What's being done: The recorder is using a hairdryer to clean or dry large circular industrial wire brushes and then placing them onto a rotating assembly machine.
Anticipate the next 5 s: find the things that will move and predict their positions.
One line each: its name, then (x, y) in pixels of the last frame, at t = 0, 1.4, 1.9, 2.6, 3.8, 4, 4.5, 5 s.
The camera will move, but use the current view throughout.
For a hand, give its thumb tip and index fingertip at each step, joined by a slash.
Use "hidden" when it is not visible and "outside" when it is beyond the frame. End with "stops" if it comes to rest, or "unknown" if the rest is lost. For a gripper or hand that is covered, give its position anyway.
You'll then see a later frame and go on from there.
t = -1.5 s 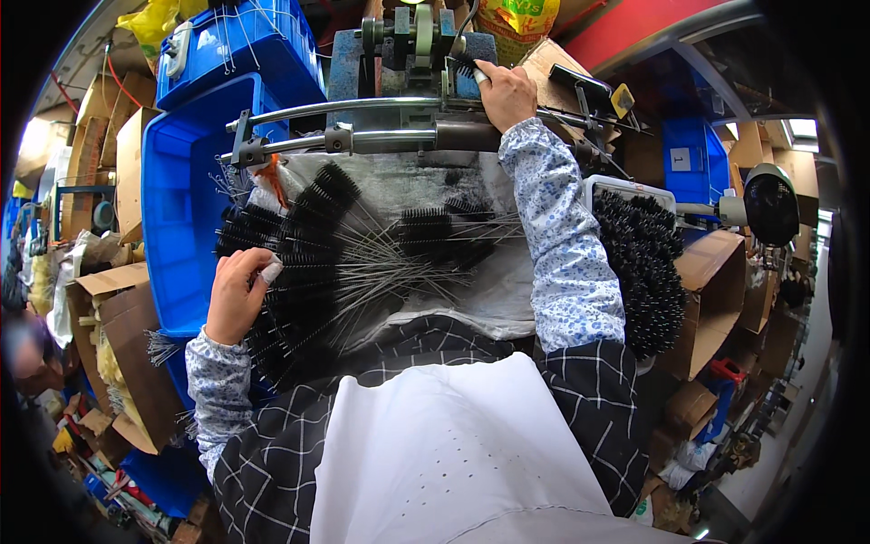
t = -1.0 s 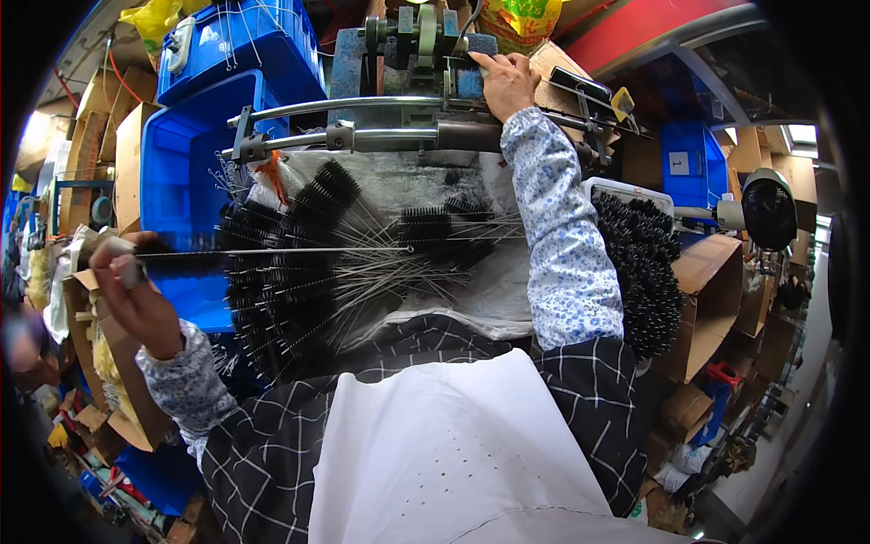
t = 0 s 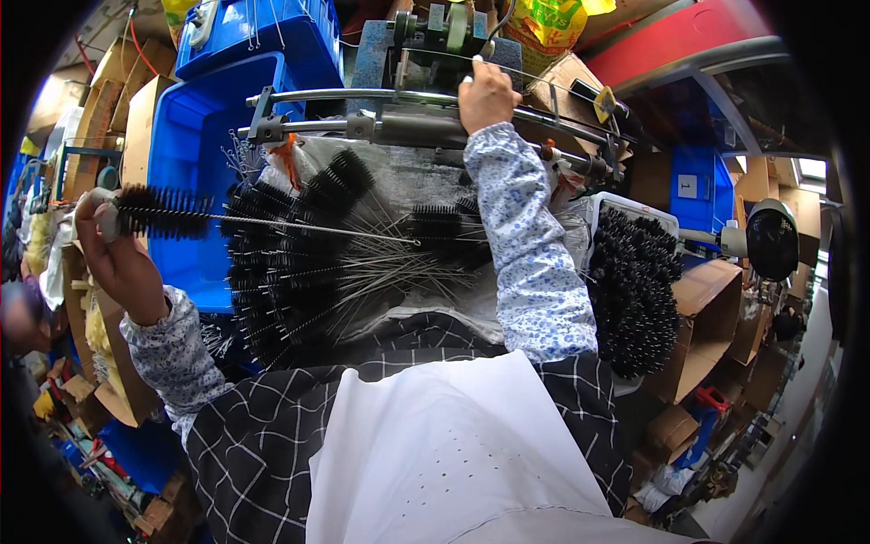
black bristle brush with wire stem: (197, 215) (496, 76) (485, 71) (488, 65) (523, 77) hidden hidden hidden
black bristle brush with wire stem: hidden hidden (314, 219) (221, 180) (353, 170) (427, 171) (502, 78) (506, 65)
black bristle brush with wire stem: hidden hidden hidden hidden hidden hidden (320, 215) (262, 172)
sliding metal carriage with brush guide: (412, 131) (477, 137) (477, 137) (462, 135) (494, 140) stops
left hand: (101, 212)/(106, 192) (305, 217)/(296, 208) (277, 204)/(280, 195) (122, 158)/(134, 138) (287, 117)/(294, 126) (366, 144)/(364, 152) (295, 202)/(291, 200) (196, 147)/(206, 139)
right hand: (469, 80)/(479, 62) (502, 86)/(506, 75) (497, 82)/(491, 67) (509, 90)/(518, 72) (566, 104)/(564, 94) (480, 196)/(468, 173) (514, 87)/(515, 75) (518, 80)/(508, 59)

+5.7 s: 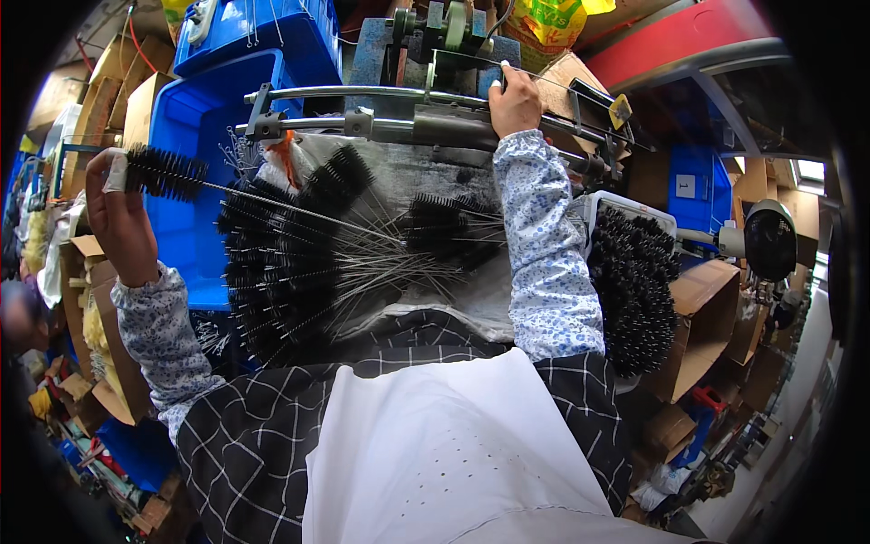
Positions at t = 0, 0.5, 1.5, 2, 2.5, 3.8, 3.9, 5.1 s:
black bristle brush with wire stem: (193, 180) (236, 166) (456, 101) (490, 71) (509, 66) (513, 66) (517, 69) hidden
black bristle brush with wire stem: hidden hidden hidden (324, 195) (264, 169) (296, 123) (338, 140) (497, 71)
sliding metal carriage with brush guide: (449, 131) (440, 131) (489, 137) stops
left hand: (113, 172)/(117, 149) (152, 149)/(156, 126) (331, 144)/(325, 127) (302, 178)/(291, 178) (222, 145)/(228, 145) (242, 84)/(257, 79) (290, 89)/(304, 92) (315, 161)/(314, 160)
right hand: (497, 82)/(506, 66) (490, 84)/(499, 66) (463, 116)/(461, 109) (503, 79)/(498, 65) (525, 92)/(539, 70) (552, 73)/(557, 68) (561, 86)/(559, 82) (508, 82)/(508, 70)

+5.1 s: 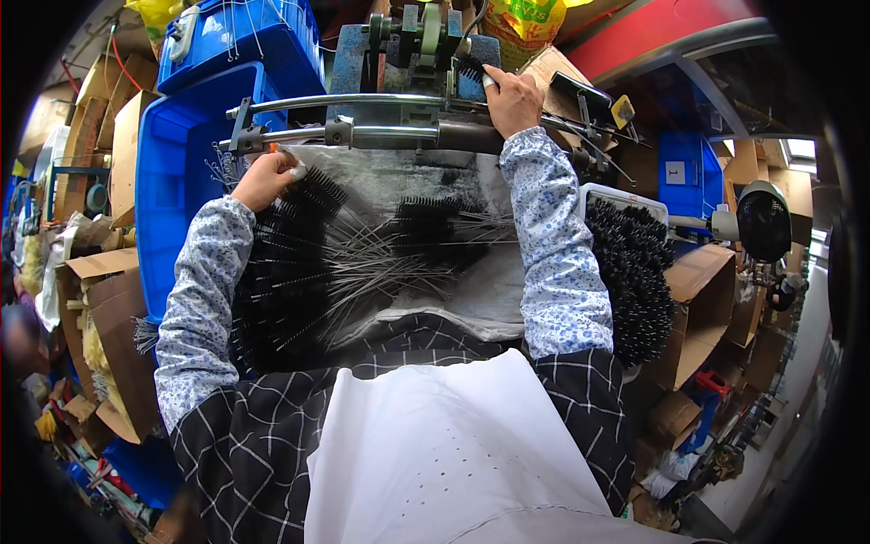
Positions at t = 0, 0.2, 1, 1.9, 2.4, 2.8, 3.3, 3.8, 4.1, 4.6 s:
black bristle brush with wire stem: (325, 190) (321, 186) (132, 167) (246, 110) (418, 156) (481, 73) (479, 60) (477, 64) (452, 58) (445, 59)
black bristle brush with wire stem: hidden hidden hidden hidden hidden hidden (317, 195) (250, 156) (144, 169) (213, 141)
sliding metal carriage with brush guide: (470, 137) (470, 137) (441, 134) (473, 136) (473, 136) (473, 136) (473, 136) (454, 136) (431, 134) (424, 134)
left hand: (300, 172)/(299, 171) (296, 168)/(294, 169) (96, 168)/(73, 154) (201, 100)/(199, 75) (365, 125)/(378, 127) (308, 165)/(309, 146) (295, 177)/(290, 178) (202, 126)/(212, 129) (87, 159)/(95, 141) (143, 115)/(155, 107)
right hand: (487, 81)/(487, 68) (494, 82)/(485, 67) (484, 86)/(493, 65) (528, 69)/(535, 60) (454, 178)/(435, 166) (494, 85)/(495, 73) (495, 74)/(482, 59) (495, 89)/(505, 68) (476, 83)/(483, 63) (470, 82)/(476, 66)

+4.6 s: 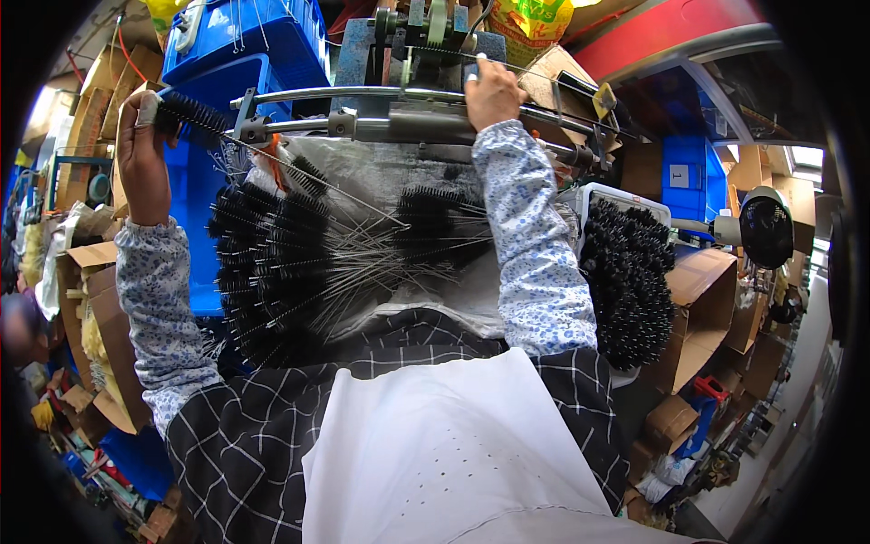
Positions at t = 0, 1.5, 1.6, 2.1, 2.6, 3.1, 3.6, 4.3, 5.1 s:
black bristle brush with wire stem: (215, 128) (478, 67) (483, 57) (483, 58) (438, 49) (484, 60) (494, 134) hidden hidden
black bristle brush with wire stem: hidden (309, 180) (309, 182) (248, 162) (153, 153) (213, 130) (359, 137) (475, 68) (477, 57)
black bristle brush with wire stem: hidden hidden hidden hidden hidden hidden hidden (310, 209) (171, 146)
sliding metal carriage with brush guide: (428, 128) (470, 131) (470, 131) (459, 131) (407, 126) (470, 127) (468, 130) (468, 130) (454, 130)
left hand: (146, 101)/(159, 93) (284, 157)/(283, 156) (284, 162)/(283, 164) (209, 132)/(216, 135) (89, 148)/(98, 133) (136, 115)/(145, 99) (311, 95)/(316, 106) (283, 195)/(277, 195) (130, 144)/(118, 127)
right hand: (475, 77)/(483, 61) (491, 76)/(485, 61) (493, 72)/(485, 56) (503, 84)/(512, 65) (458, 77)/(467, 57) (507, 82)/(514, 69) (526, 142)/(519, 123) (487, 77)/(483, 62) (498, 82)/(508, 64)

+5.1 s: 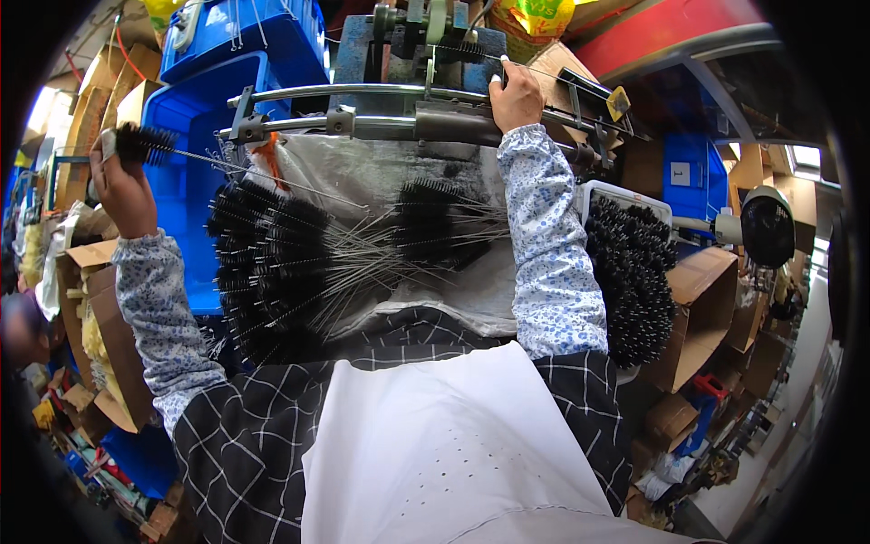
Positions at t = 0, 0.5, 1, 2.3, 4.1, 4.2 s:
black bristle brush with wire stem: (474, 53) (424, 46) (481, 53) hidden hidden hidden
black bristle brush with wire stem: (166, 148) (174, 145) (204, 133) (473, 64) (489, 56) (490, 55)
black bristle brush with wire stem: hidden hidden hidden (297, 249) (243, 159) (270, 150)
sliding metal carriage with brush guide: (451, 126) (392, 121) (467, 122) stops
left hand: (125, 148)/(113, 132) (116, 138)/(112, 122) (145, 127)/(141, 109) (268, 242)/(262, 235) (152, 142)/(164, 127) (200, 113)/(216, 107)
right hand: (495, 78)/(505, 60) (447, 69)/(455, 51) (514, 66)/(517, 59) (488, 73)/(483, 59) (521, 64)/(525, 56) (538, 66)/(542, 61)

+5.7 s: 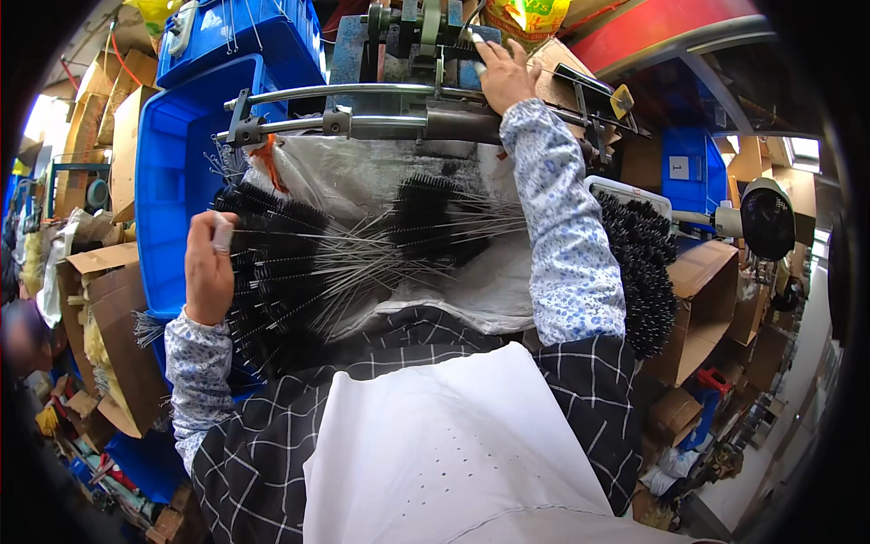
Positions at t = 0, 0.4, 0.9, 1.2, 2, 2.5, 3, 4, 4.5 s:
black bristle brush with wire stem: (473, 49) (464, 50) (421, 44) (475, 52) hidden hidden hidden hidden hidden
black bristle brush with wire stem: (283, 234) (150, 232) (219, 188) (223, 178) (405, 135) (465, 60) (476, 52) (446, 47) (502, 59)
black bristle brush with wire stem: hidden hidden hidden hidden hidden (297, 231) (138, 204) (185, 184) (307, 149)
sliding metal carriage with brush guide: (461, 125) (441, 123) (389, 120) (457, 123) (464, 126) (464, 126) (456, 126) (422, 123) (482, 126)
left hand: (229, 233)/(228, 225) (70, 234)/(68, 211) (116, 172)/(127, 150) (135, 167)/(142, 149) (317, 153)/(314, 143) (266, 223)/(259, 220) (79, 202)/(80, 182) (107, 173)/(112, 151) (227, 116)/(242, 108)
right hand: (484, 66)/(480, 43) (486, 76)/(495, 55) (442, 70)/(452, 49) (498, 74)/(504, 60) (428, 131)/(420, 122) (479, 68)/(477, 54) (494, 71)/(497, 45) (469, 74)/(479, 55) (543, 74)/(542, 68)

